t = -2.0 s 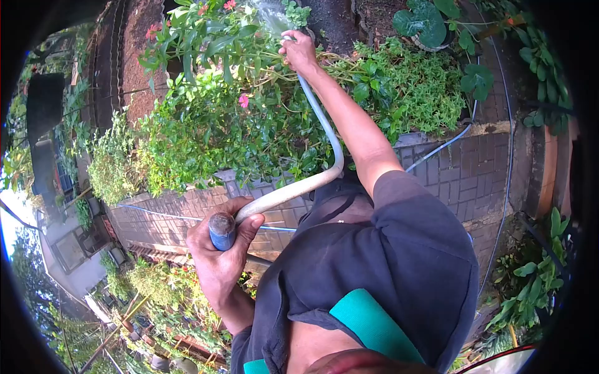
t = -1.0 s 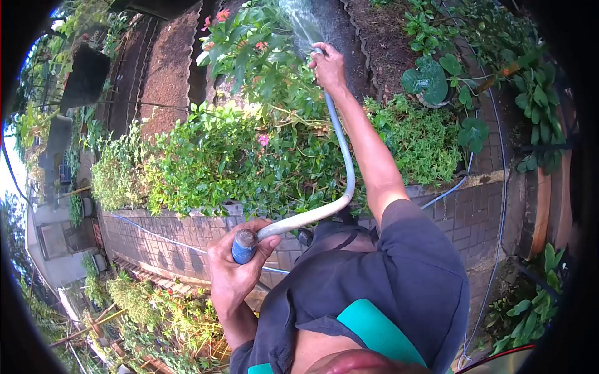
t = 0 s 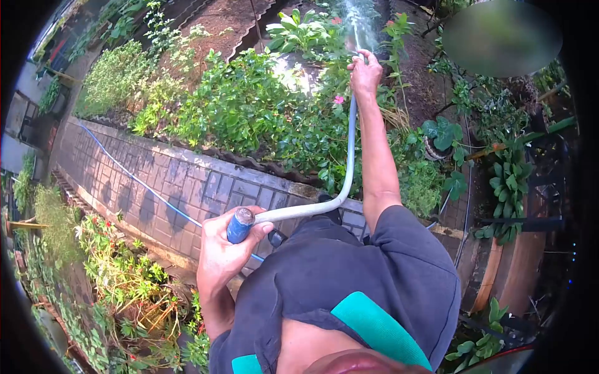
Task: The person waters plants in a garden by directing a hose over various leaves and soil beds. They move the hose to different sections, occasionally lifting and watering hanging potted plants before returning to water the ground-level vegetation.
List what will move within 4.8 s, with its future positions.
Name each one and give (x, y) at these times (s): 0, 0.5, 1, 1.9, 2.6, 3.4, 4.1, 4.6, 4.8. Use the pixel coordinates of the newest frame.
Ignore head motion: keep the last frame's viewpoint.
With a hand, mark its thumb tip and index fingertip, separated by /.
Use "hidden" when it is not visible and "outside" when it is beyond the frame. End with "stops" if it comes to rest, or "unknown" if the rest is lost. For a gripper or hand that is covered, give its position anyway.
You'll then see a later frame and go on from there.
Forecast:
grey-blue garden hose: (341, 199) (293, 216) (249, 147) (227, 131) (156, 178) (168, 173) (290, 21) (304, 4) (297, 10)
blue-handled garden tool: (239, 229) (192, 242) (161, 165) (143, 135) (96, 170) (94, 150) (153, 7) (163, 15) (162, 44)
left hand: (271, 225)/(264, 215) (212, 238)/(210, 231) (176, 156)/(175, 159) (154, 127)/(154, 132) (99, 170)/(102, 167) (101, 153)/(105, 149) (174, 4)/outside (184, 11)/(187, 2) (176, 47)/(182, 43)
right hand: (355, 59)/(357, 53) (274, 108)/(276, 102) (237, 92)/(237, 90) (226, 91)/(225, 91) (190, 111)/(192, 109) (220, 105)/(222, 103) outside outside outside

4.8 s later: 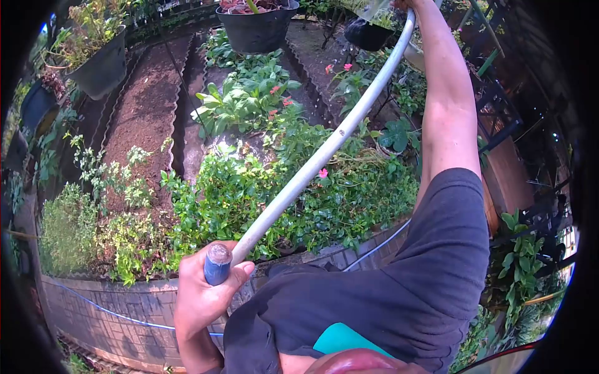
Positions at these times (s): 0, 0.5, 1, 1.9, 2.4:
grey-blue garden hose: (332, 144) (311, 182) (210, 148) (198, 202) (195, 209)
blue-handled garden tool: (217, 268) (201, 303) (116, 331) outside outside
left hand: (254, 269)/(246, 255) (224, 300)/(221, 298) (121, 305)/(114, 297) (139, 354)/(128, 345) (137, 352)/(127, 345)

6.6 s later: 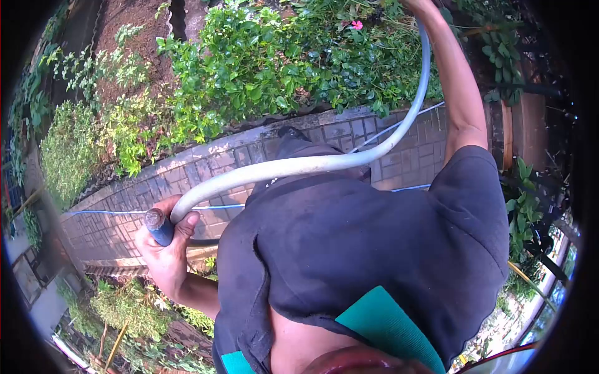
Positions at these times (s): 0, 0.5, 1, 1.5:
grey-blue garden hose: (323, 164) (326, 147) (331, 136) (320, 126)
blue-handled garden tool: (162, 231) (187, 193) (202, 166) (166, 172)
left hand: (193, 216)/(179, 201) (224, 182)/(209, 172) (241, 158)/(224, 149) (205, 152)/(188, 146)
right hand: outside (342, 44)/(343, 41) (319, 46)/(320, 44) (337, 58)/(332, 57)

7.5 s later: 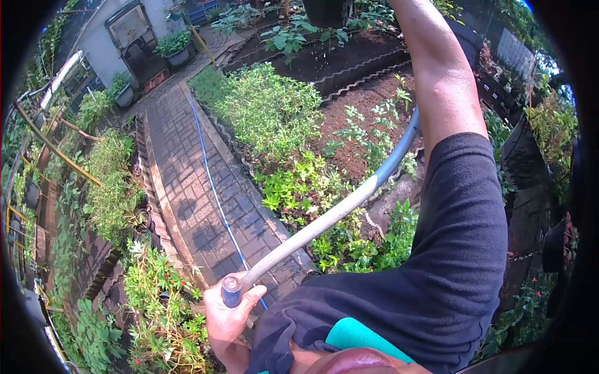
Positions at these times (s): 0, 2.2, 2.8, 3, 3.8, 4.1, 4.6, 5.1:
grey-blue garden hose: hidden hidden (311, 355) (310, 370) outside outside outside outside
blue-handled garden tool: hidden hidden (208, 368) outside outside stops

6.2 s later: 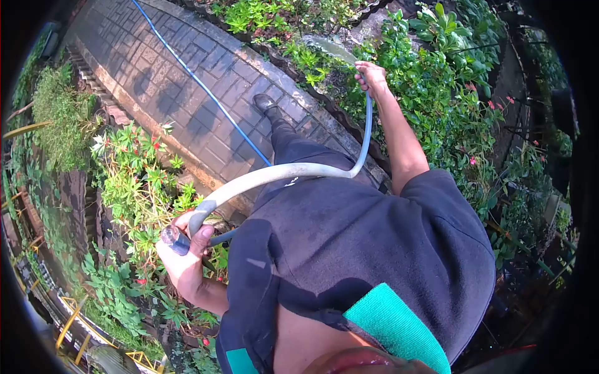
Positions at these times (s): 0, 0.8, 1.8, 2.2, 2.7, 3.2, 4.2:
grey-blue garden hose: (314, 169) (260, 44) (213, 31) (146, 62) (128, 73) (126, 70) (189, 59)
blue-handled garden tool: (179, 242) (125, 46) (99, 22) (61, 67) (56, 73) (53, 76) (80, 41)
left hand: (209, 226)/(194, 211) (157, 32)/(147, 40) (119, 14)/(120, 16) (74, 59)/(78, 58) (65, 71)/(70, 65) (63, 72)/(67, 66) (97, 38)/(100, 34)
right hand: (358, 67)/(356, 64) (301, 5)/(299, 5) (294, 10)/(293, 9) (237, 10)/(238, 9) (212, 14)/(213, 13) (212, 7)/(213, 5) (303, 23)/(303, 23)

